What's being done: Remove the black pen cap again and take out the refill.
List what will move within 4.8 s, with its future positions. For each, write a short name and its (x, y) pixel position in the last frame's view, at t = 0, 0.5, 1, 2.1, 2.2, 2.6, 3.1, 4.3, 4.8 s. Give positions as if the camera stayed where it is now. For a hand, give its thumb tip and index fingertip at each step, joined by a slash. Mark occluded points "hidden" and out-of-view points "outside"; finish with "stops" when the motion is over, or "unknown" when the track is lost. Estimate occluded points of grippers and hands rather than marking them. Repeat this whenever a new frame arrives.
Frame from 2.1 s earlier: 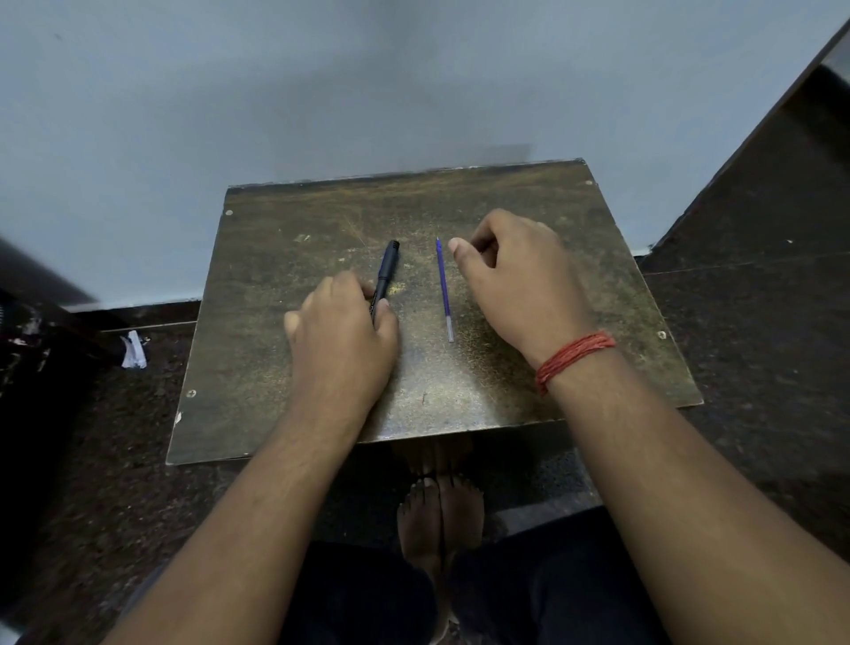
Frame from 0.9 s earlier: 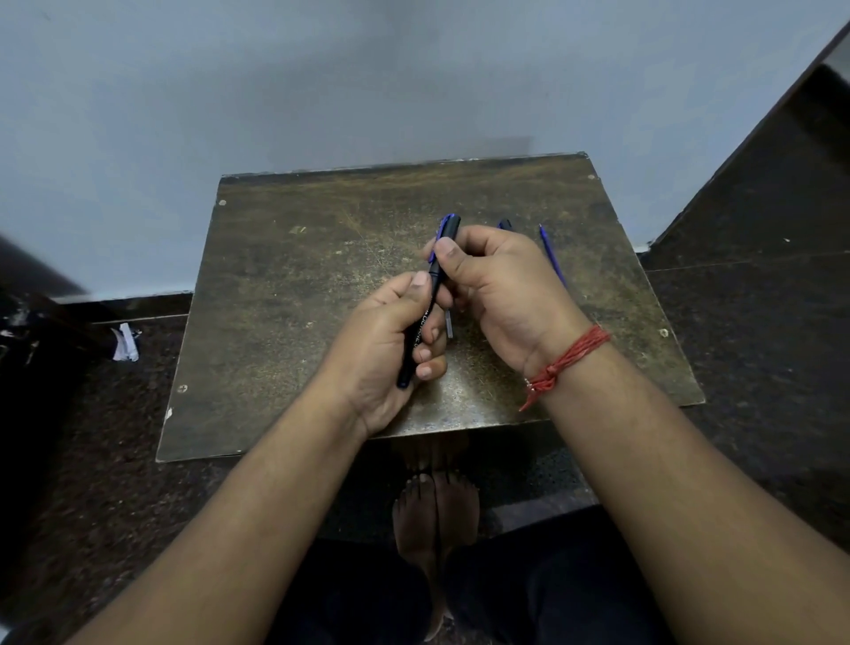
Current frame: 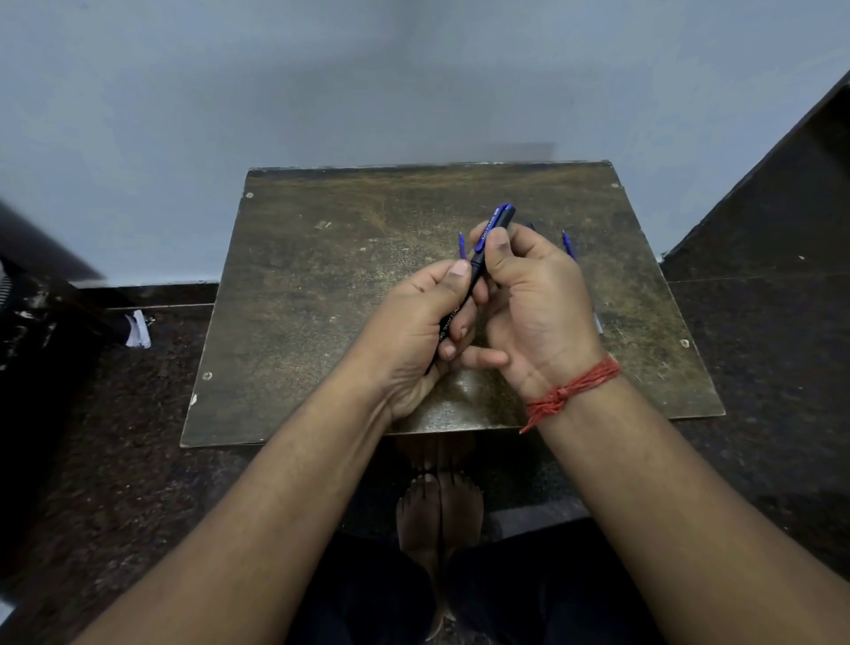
black pen barrel: (449, 317) (435, 322) (422, 324) (438, 329) stops
black pen cap with blue clip: (494, 229) (538, 221) (494, 264) hidden hidden hidden hidden hidden hidden
black and blue pen grip tip: hidden (459, 246) (435, 247) (466, 264) (465, 260) (453, 253) (453, 259) (459, 254) (460, 255)
left hand: (472, 260)/(489, 291) (450, 271)/(472, 292) (430, 270)/(455, 286) (458, 274)/(478, 299) (456, 271)/(477, 297) stops
right hand: (486, 229)/(468, 240) (535, 225)/(523, 225) (492, 259)/(509, 257) (462, 230)/(459, 254) (463, 231)/(456, 249) (456, 237)/(462, 240) (457, 234)/(459, 234) (458, 240)/(467, 243) (460, 235)/(469, 245)

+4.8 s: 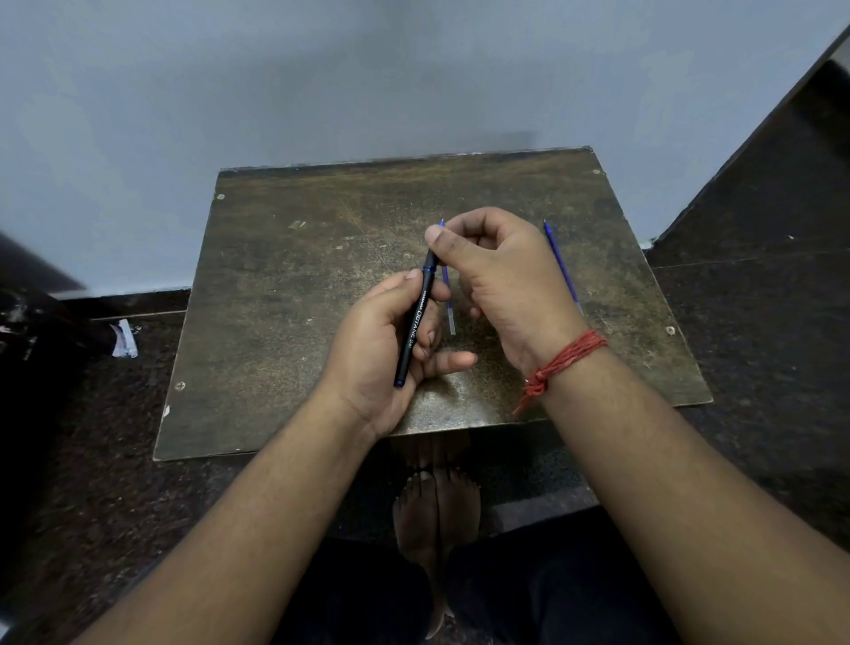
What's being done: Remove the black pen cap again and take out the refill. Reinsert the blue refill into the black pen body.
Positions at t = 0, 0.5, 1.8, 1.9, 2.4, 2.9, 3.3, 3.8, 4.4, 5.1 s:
black pen barrel: (413, 331) (412, 332) (416, 331) (416, 332) (431, 336) (418, 330) stops
black and blue pen grip tip: (434, 250) (433, 251) (439, 248) (441, 248) (521, 191) (495, 250) (495, 254) (495, 260) (495, 269) (495, 269)
blue refill: hidden hidden hidden hidden (467, 250) (445, 241) (437, 237) (455, 229) (572, 198) (559, 237)
left hand: (424, 270)/(453, 289) (424, 272)/(453, 289) (429, 274)/(459, 293) (429, 274)/(460, 292) (447, 283)/(481, 290) (429, 273)/(461, 280) (424, 269)/(457, 277) (431, 272)/(461, 284) stops
right hand: (433, 229)/(443, 238) (432, 229)/(445, 244) (440, 231)/(448, 239) (438, 233)/(452, 243) (528, 184)/(533, 185) (495, 244)/(501, 239) (478, 212)/(480, 230) (448, 231)/(459, 237) (580, 199)/(580, 215) (576, 220)/(577, 227)

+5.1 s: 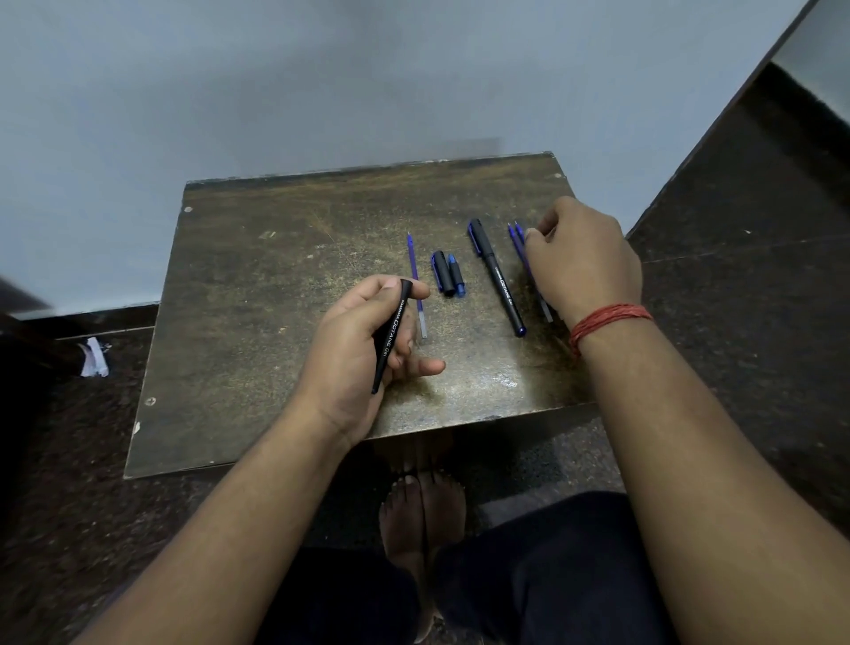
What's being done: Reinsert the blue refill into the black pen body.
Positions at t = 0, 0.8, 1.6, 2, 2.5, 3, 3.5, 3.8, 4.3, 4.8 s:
black pen barrel: (390, 335) (363, 319) (354, 318) (343, 315) (349, 315) (380, 331) stops
blue refill: (523, 239) (502, 240) stops
blue refill: (416, 283) (385, 291) (345, 242) (333, 250) (385, 192) (426, 209) (397, 205) (385, 204) (396, 229) (388, 239)
left hand: (400, 282)/(432, 291) (361, 266)/(392, 271) (347, 269)/(377, 273) (333, 266)/(363, 268) (340, 264)/(373, 268) (386, 276)/(414, 289) (385, 273)/(412, 286) (378, 270)/(405, 266) (383, 272)/(415, 272) (380, 270)/(407, 277)
right hand: (538, 223)/(540, 229) (416, 299)/(424, 297) (393, 265)/(385, 242) (388, 266)/(373, 256) (397, 253)/(384, 253) (403, 242)/(400, 247) (394, 236)/(390, 258) (386, 248)/(377, 255) (395, 230)/(393, 249) (389, 241)/(386, 261)

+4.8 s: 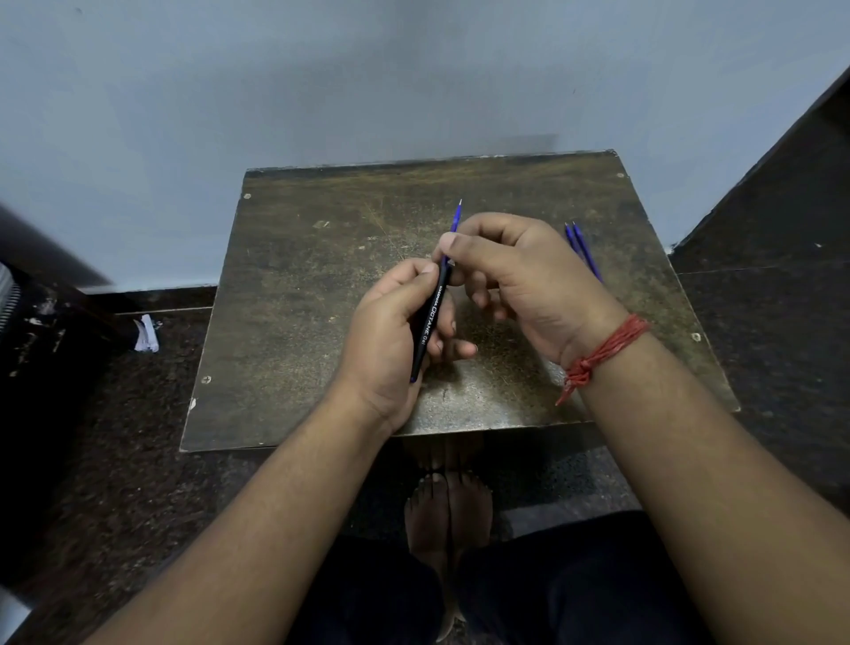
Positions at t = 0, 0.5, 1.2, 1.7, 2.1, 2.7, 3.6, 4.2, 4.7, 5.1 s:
black and blue pen grip tip: hidden hidden (521, 253) (511, 219) (512, 199) (463, 239) stops
blue refill: (453, 233) (458, 250) (452, 238) (456, 239) (478, 250) hidden hidden hidden hidden hidden
left hand: (437, 264)/(463, 273) (439, 268)/(474, 267) (434, 269)/(467, 268) (437, 268)/(470, 270) (454, 278)/(488, 284) (442, 273)/(468, 279) (441, 274)/(463, 282) (445, 278)/(466, 290) (444, 276)/(462, 278) (441, 272)/(462, 284)
right hand: (447, 235)/(443, 256) (460, 218)/(456, 243) (520, 248)/(533, 243) (512, 213)/(498, 205) (512, 193)/(507, 189) (466, 237)/(451, 231) (461, 235)/(458, 229) (447, 231)/(467, 239) (449, 234)/(464, 242) (465, 231)/(453, 234)

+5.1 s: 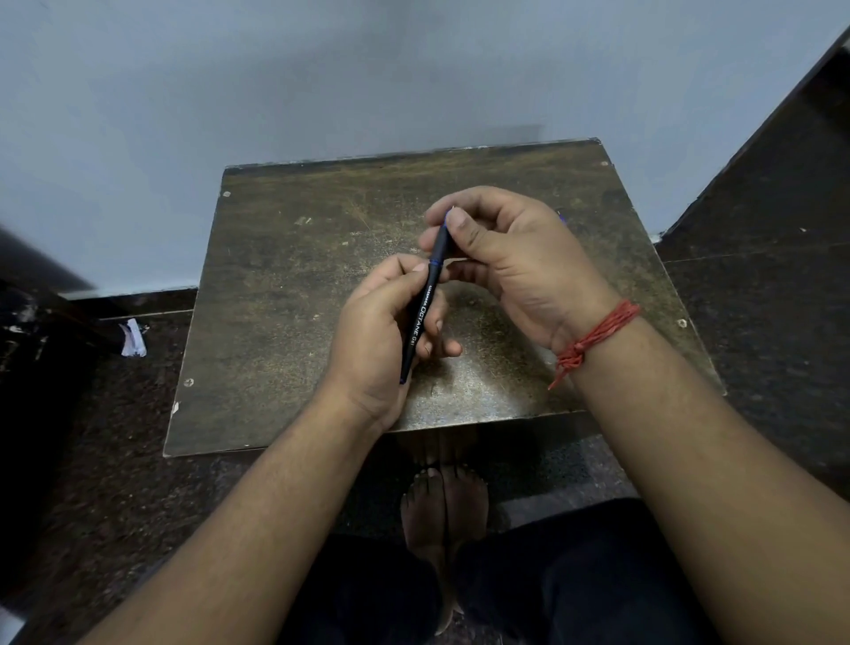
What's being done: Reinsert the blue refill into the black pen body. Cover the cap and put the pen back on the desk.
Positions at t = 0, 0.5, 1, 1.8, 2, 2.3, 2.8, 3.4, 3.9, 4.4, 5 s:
black pen barrel: (418, 326) (418, 325) (418, 324) (417, 320) (416, 314) (422, 302) (410, 299) (411, 301) (430, 308) (415, 298) (464, 278)
black pen cap with blue clip: (479, 253) (479, 253) (479, 253) (479, 253) (479, 253) (479, 253) (479, 253) (468, 204) (481, 184) (429, 222) (489, 198)
black and blue pen grip tip: (442, 237) (443, 237) (442, 239) (441, 241) (442, 239) (443, 236) (424, 228) (424, 231) (452, 243) hidden hidden
left hand: (424, 265)/(445, 277) (426, 268)/(446, 277) (427, 268)/(445, 277) (427, 265)/(438, 277) (426, 260)/(435, 275) (426, 256)/(435, 269) (404, 252)/(417, 270) (405, 255)/(421, 269) (430, 265)/(439, 286) (410, 256)/(415, 272) (444, 274)/(450, 273)
right hand: (447, 223)/(435, 226) (446, 225)/(434, 224) (442, 224)/(433, 235) (438, 217)/(434, 228) (436, 224)/(427, 233) (432, 217)/(435, 231) (504, 204)/(510, 203) (456, 222)/(461, 213) (471, 196)/(480, 163) (428, 218)/(428, 199) (476, 199)/(499, 156)

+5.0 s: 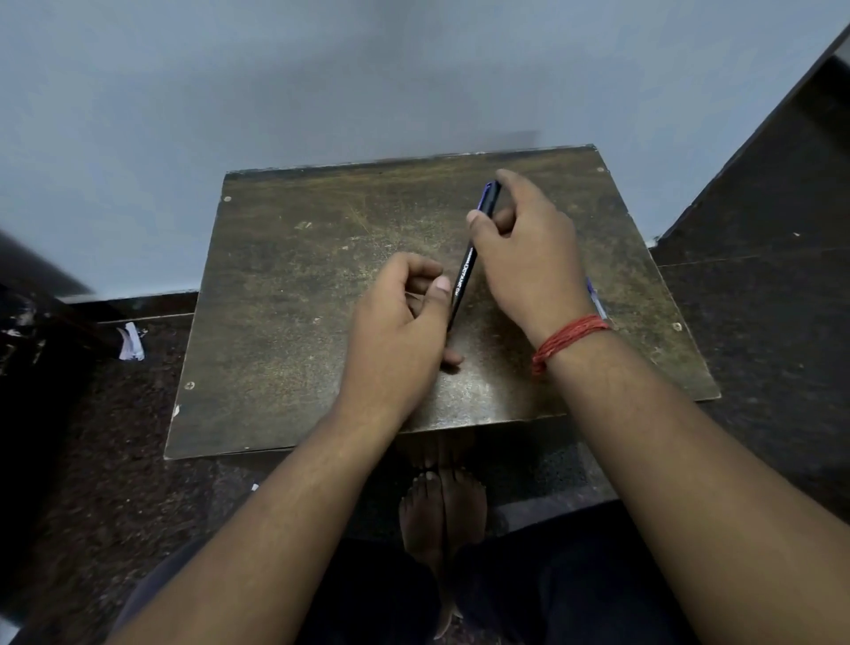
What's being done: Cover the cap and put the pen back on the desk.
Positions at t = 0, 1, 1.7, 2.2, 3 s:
black pen barrel: (462, 282) (496, 295) (388, 273) (396, 307) (396, 307)
black pen cap with blue clip: (486, 203) (481, 234) (383, 246) stops
blue refill: (598, 302) (598, 302) (598, 302) (582, 246) (468, 256)
blue refill: (551, 226) (551, 226) (551, 226) (560, 242) (464, 252)
capped black pen: hidden (517, 230) (397, 239) (406, 284) (406, 284)
left hand: (442, 278)/(448, 277) (396, 256)/(400, 248) (329, 266)/(303, 225) (415, 278)/(384, 218) (398, 278)/(361, 220)
right hand: (474, 205)/(496, 163) (513, 231)/(545, 224) (396, 283)/(410, 251) (563, 254)/(596, 236) (487, 276)/(477, 248)

